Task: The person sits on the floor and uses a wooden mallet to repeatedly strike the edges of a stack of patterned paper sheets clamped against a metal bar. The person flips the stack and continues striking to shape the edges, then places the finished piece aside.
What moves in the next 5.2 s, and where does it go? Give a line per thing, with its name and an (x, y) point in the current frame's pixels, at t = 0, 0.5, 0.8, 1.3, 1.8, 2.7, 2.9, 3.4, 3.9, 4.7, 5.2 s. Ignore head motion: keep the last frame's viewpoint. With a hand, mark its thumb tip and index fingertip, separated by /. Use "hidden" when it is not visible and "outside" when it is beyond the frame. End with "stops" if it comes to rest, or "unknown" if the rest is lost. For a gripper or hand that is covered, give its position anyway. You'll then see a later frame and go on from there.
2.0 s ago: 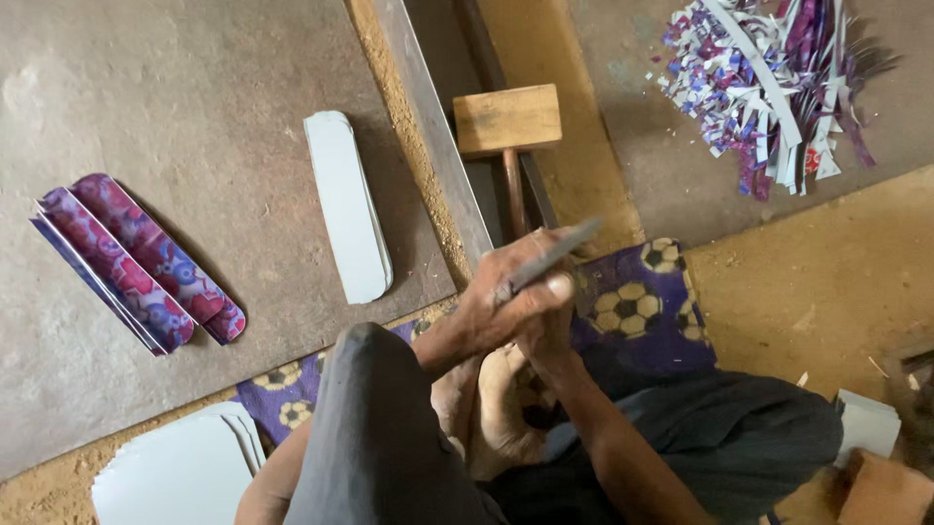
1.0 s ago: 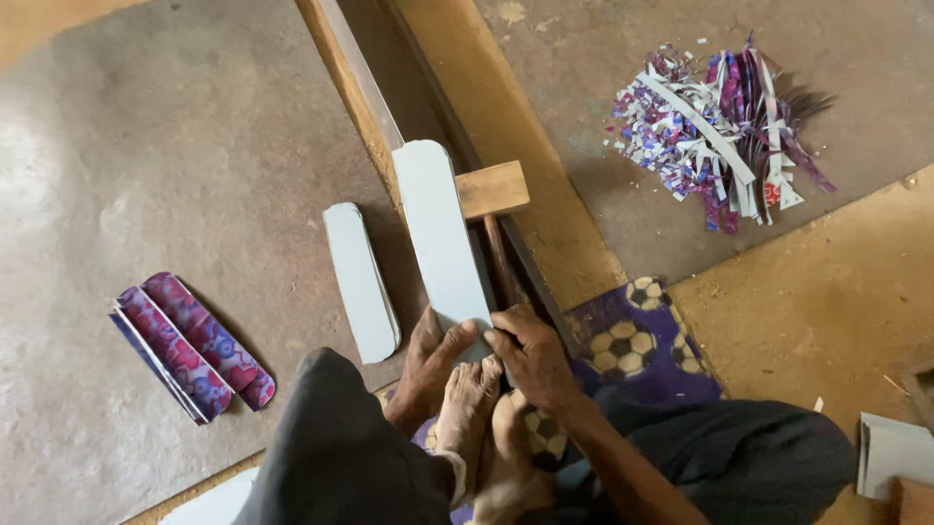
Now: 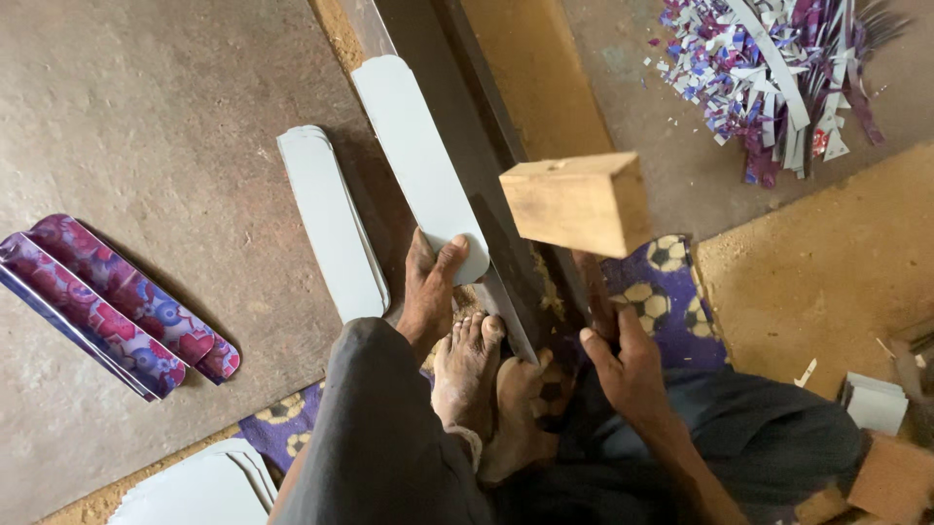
wooden mallet: (576, 213) (748, 298) (823, 289) (562, 204) (607, 202) (563, 250) (567, 246) (568, 264) (561, 232) (660, 180) (788, 210)
white rounded sheet strip: (420, 169) (419, 170) (419, 170) (412, 176) (413, 178) (444, 239) (451, 262) (452, 269) (457, 283) stops
left hand: (461, 243)/(451, 221) (461, 241)/(452, 222) (461, 243)/(451, 223) (456, 245)/(448, 223) (454, 250)/(449, 231) (480, 303)/(484, 298) (489, 325)/(490, 322) (487, 339)/(490, 337) (425, 199)/(431, 193) (422, 203)/(423, 194) (423, 202)/(421, 191)
right hand: (583, 329)/(598, 320) (639, 338)/(640, 325) (679, 349)/(657, 337) (606, 333)/(609, 335) (613, 321)/(592, 338) (602, 343)/(612, 338) (604, 338)/(614, 347) (596, 355)/(603, 362) (592, 339)/(584, 351) (627, 311)/(601, 310) (669, 343)/(634, 328)

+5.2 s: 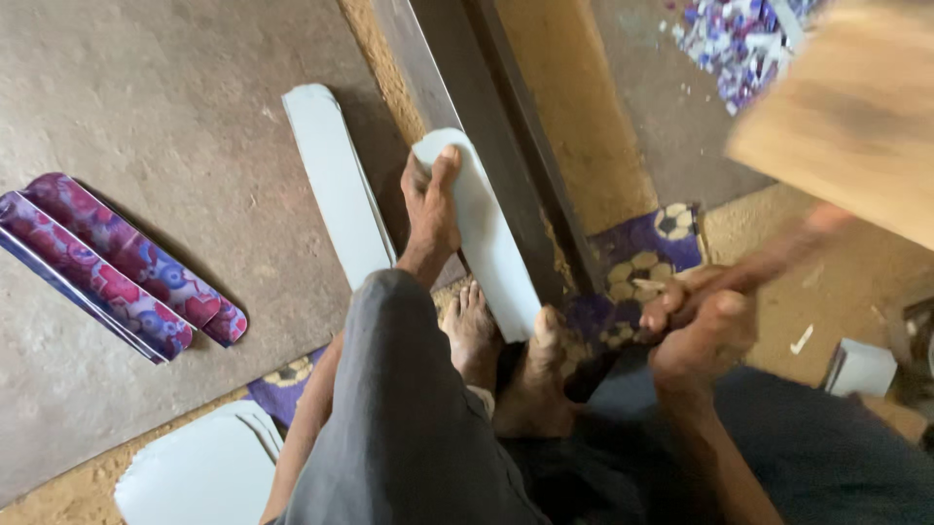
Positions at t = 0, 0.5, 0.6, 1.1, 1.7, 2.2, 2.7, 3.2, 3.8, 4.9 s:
wooden mallet: (854, 139) (878, 327) (894, 217) (597, 123) (636, 180) (844, 247) (596, 231) (700, 144) (832, 233) (652, 126)
left hand: (450, 150)/(447, 140) (451, 153)/(451, 142) (450, 154)/(452, 144) (451, 157)/(452, 145) (477, 208)/(482, 208) (475, 207)/(476, 211) (473, 211)/(477, 215) (472, 212)/(471, 225) stops
right hand: (706, 289)/(667, 278) (880, 345)/(789, 305) (742, 295)/(693, 276) (615, 232)/(593, 256) (646, 309)/(634, 306) (689, 344)/(673, 332) (649, 330)/(642, 343) (657, 283)/(633, 292) (751, 334)/(697, 329) (637, 242)/(609, 267)

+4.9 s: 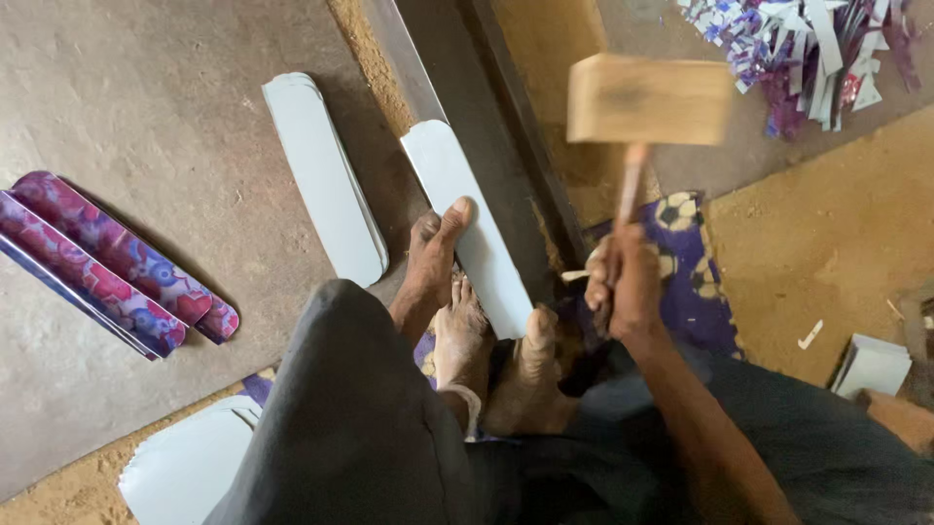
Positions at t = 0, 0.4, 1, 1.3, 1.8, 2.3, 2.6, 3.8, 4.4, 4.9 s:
wooden mallet: (648, 111) (777, 91) (608, 187) (855, 305) (637, 197) (654, 195) (677, 173) (552, 175) (540, 135) (564, 195)
white rounded sheet strip: (468, 229) (469, 228) (442, 175) (436, 160) (440, 169) (455, 205) (462, 219) (473, 236) (477, 240) (440, 230)
left hand: (461, 205)/(465, 220) (462, 207)/(475, 215) (476, 228)/(480, 232) (464, 213)/(471, 220) (469, 223)/(478, 227) (486, 259)/(495, 265) (489, 269)/(498, 283) (472, 231)/(487, 239) (473, 231)/(490, 233) (429, 210)/(441, 189)
right hand: (631, 234)/(602, 260) (644, 225)/(612, 238) (654, 294)/(624, 311) (794, 318)/(721, 311) (648, 300)/(620, 319) (653, 287)/(620, 305) (646, 279)/(614, 303) (651, 258)/(617, 283) (612, 234)/(593, 264) (605, 284)/(610, 263)

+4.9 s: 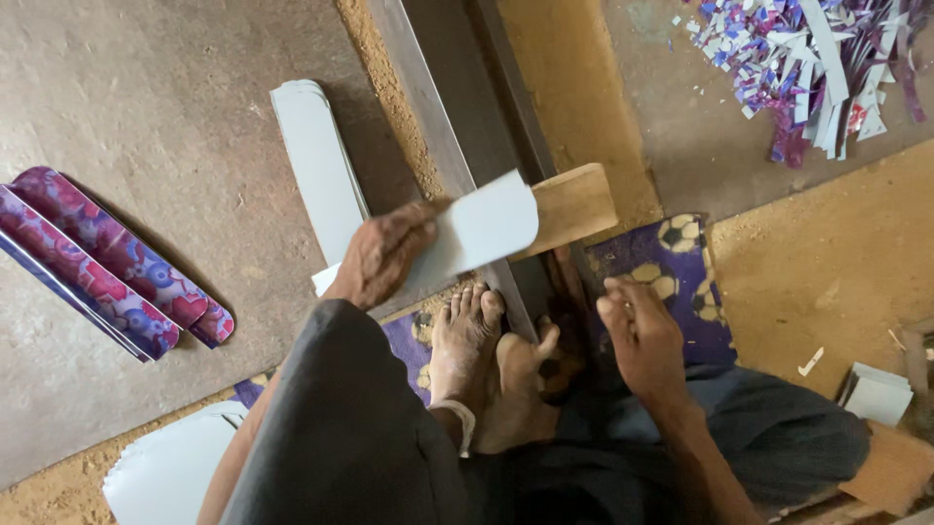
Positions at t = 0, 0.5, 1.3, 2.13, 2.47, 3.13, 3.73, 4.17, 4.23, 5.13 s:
wooden mallet: (566, 213) (566, 213) (566, 213) (558, 205) (839, 324) (571, 250) (584, 247) (571, 240) stops
white rounded sheet strip: (435, 244) (426, 288) (418, 288) (419, 289) (417, 292) (415, 290) (418, 288) (412, 237) (373, 244) (423, 282)
left hand: (425, 223)/(438, 203) (446, 283)/(450, 248) (511, 303)/(488, 231) (507, 304)/(484, 232) (507, 303)/(484, 232) (502, 303)/(481, 231) (498, 303)/(477, 231) (449, 273)/(437, 188) (413, 258)/(364, 168) (471, 296)/(457, 271)
right hand: (598, 304)/(604, 283) (519, 274)/(518, 268) (582, 309)/(598, 287) (597, 317)/(577, 339) (716, 398)/(694, 382) (639, 375)/(622, 377) (631, 354)/(610, 372) (586, 357)/(607, 325) (567, 363)/(589, 322) (523, 270)/(526, 256)

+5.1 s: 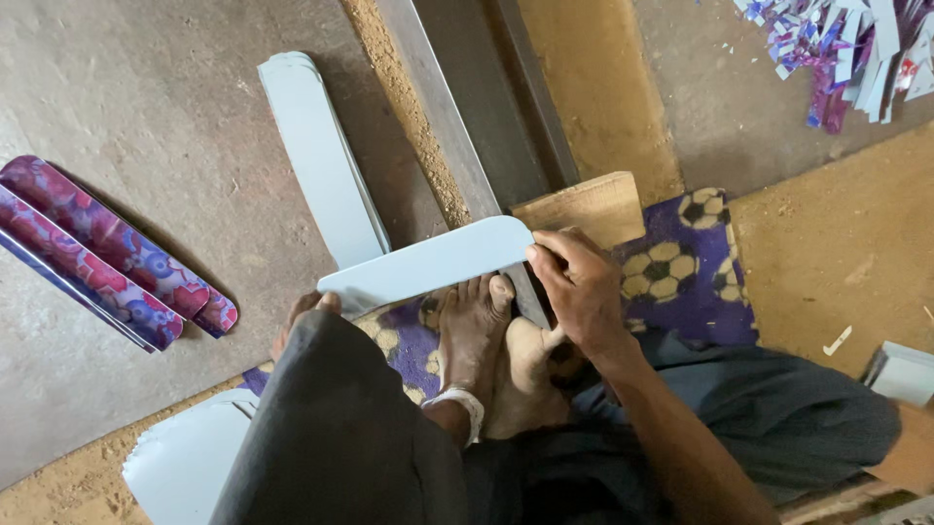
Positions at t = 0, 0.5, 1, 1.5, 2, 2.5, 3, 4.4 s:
wooden mallet: (587, 213) (587, 213) (586, 210) (638, 184) (728, 174) (659, 190) (586, 212) (614, 204)
white rounded sheet strip: (426, 265) (420, 272) (413, 259) (415, 257) (416, 258) (411, 259) (498, 213) (429, 126)
left hand: (476, 279)/(462, 252) (490, 240)/(489, 214) (488, 226)/(487, 199) (487, 228)/(485, 202) (486, 227)/(486, 202) (486, 227)/(484, 203) (434, 96)/(450, 118) (476, 237)/(472, 205)
right hand: (531, 252)/(535, 236) (534, 272)/(542, 246) (622, 343)/(609, 355) (653, 331)/(653, 340) (692, 321)/(648, 330) (651, 319)/(630, 333) (593, 306)/(611, 261) (614, 333)/(616, 336)

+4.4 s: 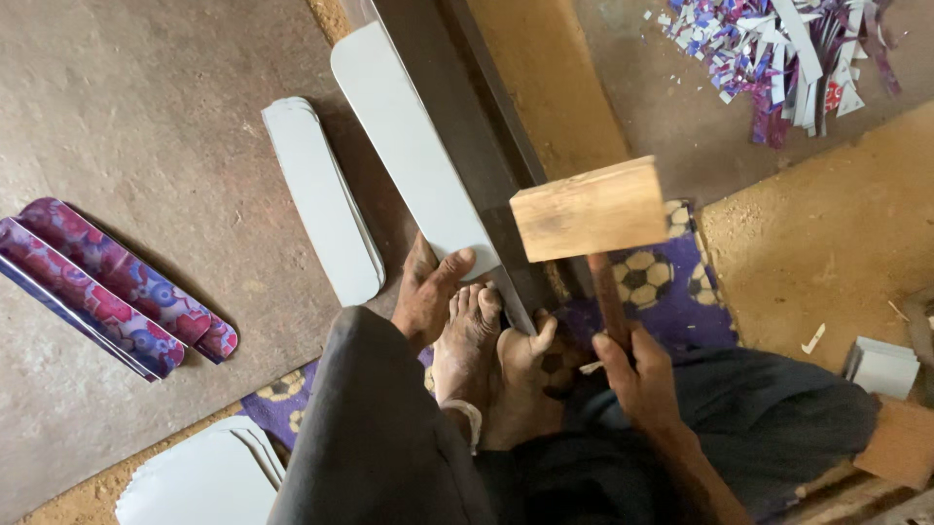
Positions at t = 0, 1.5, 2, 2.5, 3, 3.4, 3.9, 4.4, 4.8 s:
wooden mallet: (590, 219) (889, 391) (673, 214) (756, 251) (656, 253) (674, 225) (567, 79) (720, 66) outside
white rounded sheet strip: (416, 155) (420, 158) (425, 156) (455, 199) (462, 217) (467, 217) (478, 217) stops
left hand: (463, 252)/(459, 224) (471, 250)/(468, 229) (473, 253)/(471, 229) (499, 290)/(497, 269) (496, 284)/(499, 273) (475, 215)/(413, 183) (493, 180)/(426, 128) stops
right hand: (600, 338)/(602, 343) (800, 372)/(730, 353) (683, 329)/(643, 335) (686, 361)/(653, 369) (643, 370)/(616, 388) (638, 332)/(624, 346) (583, 193)/(567, 222) (593, 213)/(607, 211) (670, 216)/(644, 203)

